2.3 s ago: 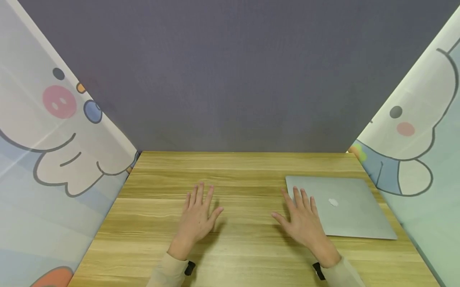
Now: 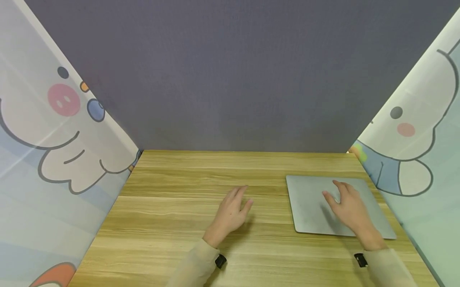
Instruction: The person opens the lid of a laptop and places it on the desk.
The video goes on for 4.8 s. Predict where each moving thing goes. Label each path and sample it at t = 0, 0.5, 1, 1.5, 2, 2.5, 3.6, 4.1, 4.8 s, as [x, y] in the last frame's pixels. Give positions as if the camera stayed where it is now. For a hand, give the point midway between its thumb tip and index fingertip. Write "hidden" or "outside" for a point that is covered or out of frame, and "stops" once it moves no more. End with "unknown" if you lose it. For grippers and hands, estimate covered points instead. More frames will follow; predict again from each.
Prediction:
left hand: [250, 196] [259, 195] [267, 196] [275, 194] [281, 195] [290, 197] [301, 203] [297, 202] [295, 203]
right hand: [334, 190] [344, 189] [356, 189] [363, 189] [370, 191] [376, 195] [376, 197] [378, 201] [381, 203]

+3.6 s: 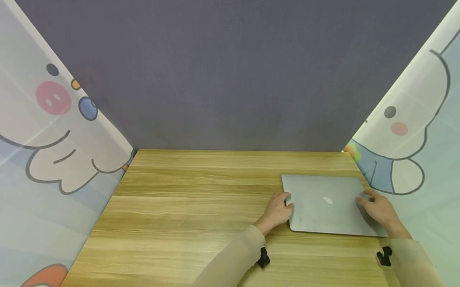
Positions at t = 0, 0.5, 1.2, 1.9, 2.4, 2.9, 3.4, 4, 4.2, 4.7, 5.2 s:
silver laptop: [331, 204] [332, 205] [330, 205] [324, 205] [317, 203] [309, 200] [298, 197] [282, 194] [276, 194] [262, 194] [252, 193]
left hand: [295, 203] [291, 202] [289, 202] [283, 200] [276, 198] [267, 195] [257, 193] [240, 191] [234, 191] [221, 193] [210, 193]
right hand: [370, 196] [372, 200] [374, 202] [369, 207] [359, 205] [353, 202] [342, 198] [326, 195] [320, 194] [306, 193] [294, 192]

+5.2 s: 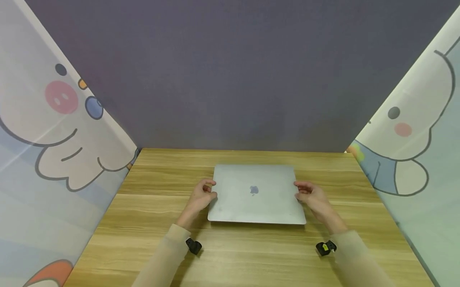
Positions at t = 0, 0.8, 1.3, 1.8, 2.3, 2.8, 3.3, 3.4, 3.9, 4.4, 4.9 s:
left hand: [214, 192] [211, 195] [211, 195] [211, 197] [212, 198] [212, 199] [211, 202] [211, 203] [213, 207] [214, 213] unknown
right hand: [297, 192] [290, 195] [289, 196] [289, 198] [289, 199] [289, 200] [286, 203] [284, 204] [272, 209] [261, 218] [254, 226]

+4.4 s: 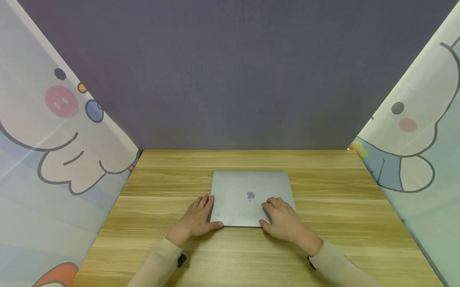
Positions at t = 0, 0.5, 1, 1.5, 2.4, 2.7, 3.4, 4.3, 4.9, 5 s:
right hand: [263, 218] [256, 226] [256, 225] [257, 225] [260, 227] [260, 227] [261, 227] [262, 226] [259, 220] [259, 219]

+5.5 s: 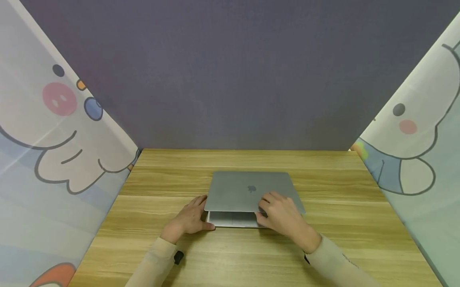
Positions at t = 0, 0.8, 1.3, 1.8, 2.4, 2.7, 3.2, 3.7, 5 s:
silver laptop: [253, 198] [255, 196] [255, 196] [254, 195] [254, 196] [254, 194] [255, 193] [255, 190] [255, 187]
right hand: [259, 214] [263, 204] [264, 194] [264, 184] [263, 174] [263, 169] [263, 165] [263, 160] [262, 150]

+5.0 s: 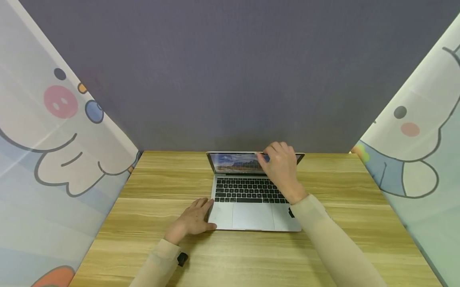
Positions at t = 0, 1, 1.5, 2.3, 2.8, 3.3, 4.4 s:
right hand: [261, 154] [260, 144] [260, 142] [260, 138] stops

